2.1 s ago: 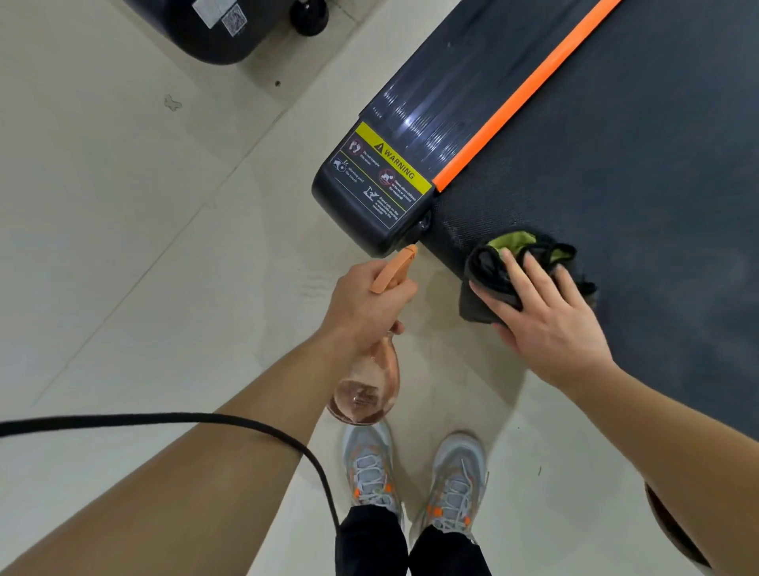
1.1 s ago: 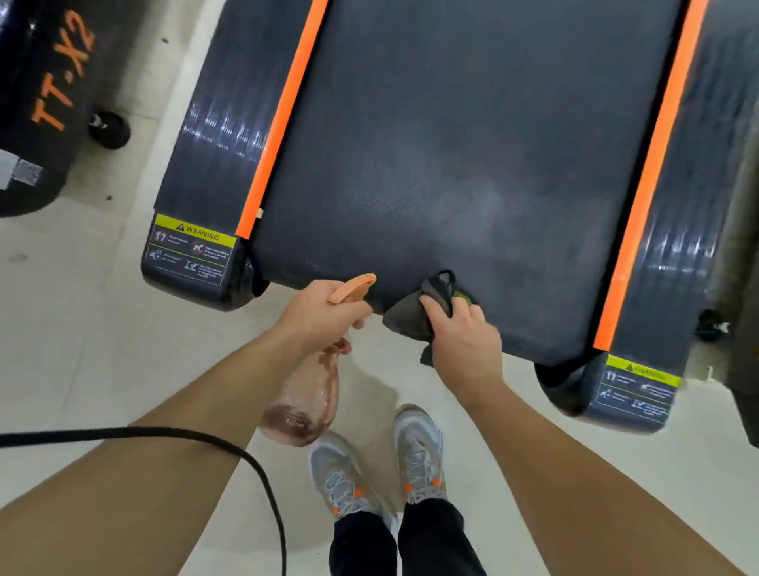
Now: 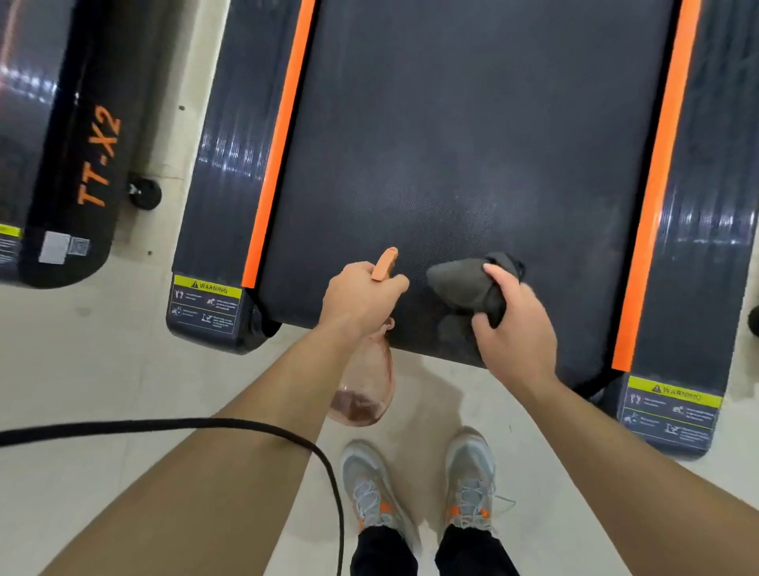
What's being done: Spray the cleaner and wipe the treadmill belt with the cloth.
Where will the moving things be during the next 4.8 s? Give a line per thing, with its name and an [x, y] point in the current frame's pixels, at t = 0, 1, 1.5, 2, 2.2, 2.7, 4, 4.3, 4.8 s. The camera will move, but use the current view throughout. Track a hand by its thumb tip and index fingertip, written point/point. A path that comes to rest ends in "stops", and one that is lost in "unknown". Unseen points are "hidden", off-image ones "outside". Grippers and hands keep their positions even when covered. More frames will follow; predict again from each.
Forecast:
pink translucent spray bottle: [366, 354] [396, 312] [481, 351] [454, 390] [454, 394] [492, 348] [435, 378] [418, 410] [451, 458]
dark gray and green cloth: [472, 295] [502, 337] [515, 390] [549, 453] [563, 422] [596, 357] [551, 339] [521, 378] [497, 489]
left hand: [400, 278]/[390, 290] [451, 259]/[454, 256] [543, 307]/[534, 310] [531, 374]/[509, 370] [534, 375]/[517, 367] [575, 313]/[548, 315] [501, 335]/[490, 337] [483, 370]/[471, 371] [514, 434]/[504, 435]
right hand: [480, 312]/[486, 265] [474, 370]/[481, 325] [524, 421]/[526, 376] [560, 474]/[569, 438] [578, 435]/[588, 402] [605, 364]/[626, 335] [534, 384]/[540, 327] [512, 411]/[504, 377] [497, 487]/[527, 472]

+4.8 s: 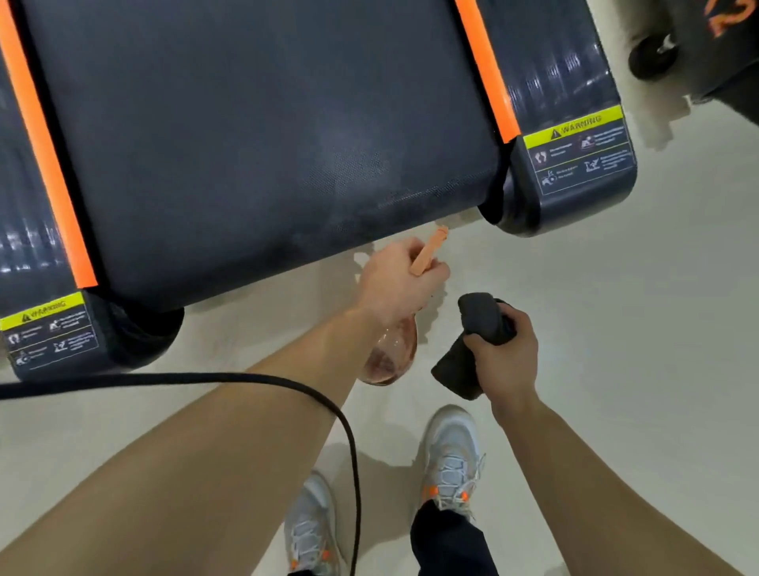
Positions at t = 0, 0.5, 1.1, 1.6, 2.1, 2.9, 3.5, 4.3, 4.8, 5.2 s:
pink translucent spray bottle: [396, 330] [335, 348] [291, 324] [321, 335] [279, 348] [267, 332] [241, 354] [238, 391] [224, 401] [176, 431]
dark gray and green cloth: [472, 342] [451, 208] [427, 212] [435, 286] [409, 232] [348, 215] [295, 220] [387, 281] [323, 301] [268, 274]
left hand: [444, 266]/[434, 272] [375, 278]/[363, 289] [334, 278]/[331, 281] [362, 280]/[351, 288] [316, 291]/[311, 295] [280, 267]/[280, 261] [258, 294]/[260, 295] [279, 337]/[263, 346] [238, 337]/[234, 346] [183, 366]/[182, 373]
right hand: [470, 340]/[491, 306] [472, 190]/[508, 197] [438, 199]/[455, 210] [446, 269]/[437, 275] [430, 222]/[420, 221] [322, 251]/[322, 211] [286, 272]/[269, 235] [374, 273]/[404, 258] [335, 282]/[346, 284] [277, 274]/[282, 270]

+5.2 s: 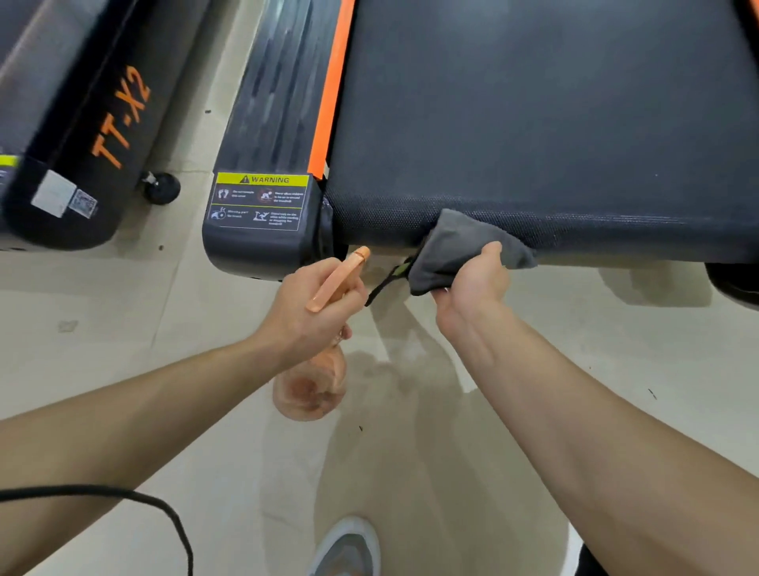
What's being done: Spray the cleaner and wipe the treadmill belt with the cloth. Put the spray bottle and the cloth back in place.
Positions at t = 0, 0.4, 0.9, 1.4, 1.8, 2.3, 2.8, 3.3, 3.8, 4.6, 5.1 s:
pink translucent spray bottle: [315, 360] [325, 329] [364, 297] [380, 290] [396, 244] [523, 236] [711, 310] hidden hidden hidden hidden
dark gray and green cloth: [463, 249] [478, 244] [451, 210] [537, 194] [445, 183] [631, 202] [706, 433] outside hidden hidden hidden
left hand: [362, 290]/[356, 297] [370, 257]/[367, 266] [412, 222]/[407, 221] [435, 208]/[438, 201] [451, 166]/[468, 139] [571, 179]/[573, 178] outside/[747, 261] unknown
right hand: [484, 247]/[472, 255] [517, 248]/[515, 260] [413, 267]/[398, 229] [510, 244]/[505, 188] [438, 250]/[425, 191] [603, 244]/[618, 205] [695, 431]/[717, 396] outside unknown

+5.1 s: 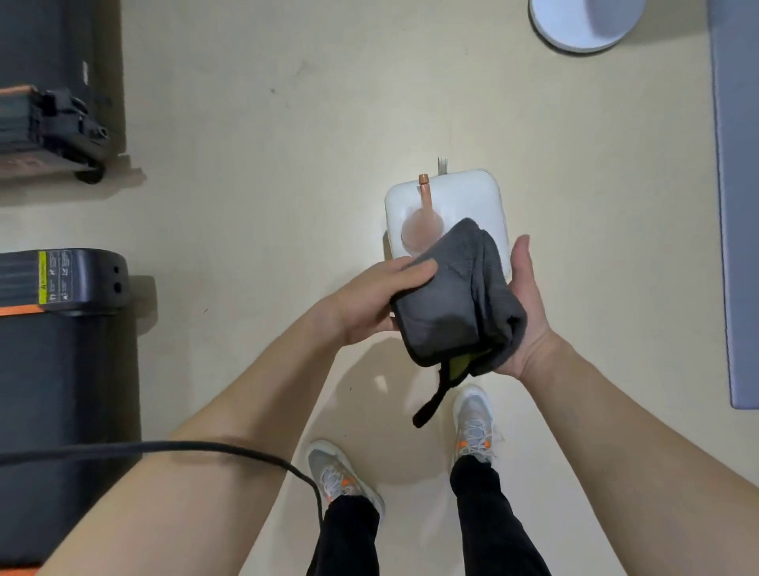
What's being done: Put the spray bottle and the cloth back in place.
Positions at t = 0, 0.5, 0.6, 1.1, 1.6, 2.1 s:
dark gray and green cloth: [458, 299] [409, 294] [414, 295] [477, 290] [490, 286] [504, 293]
left hand: [439, 266]/[445, 273] [396, 269]/[384, 274] [391, 266]/[384, 272] [485, 297]/[464, 270] [402, 276]/[401, 274] [457, 253]/[447, 239]
right hand: [501, 236]/[423, 270] [436, 289]/[430, 283] [447, 275]/[440, 282] [484, 298]/[470, 283] [589, 268]/[586, 263] [557, 265]/[553, 260]

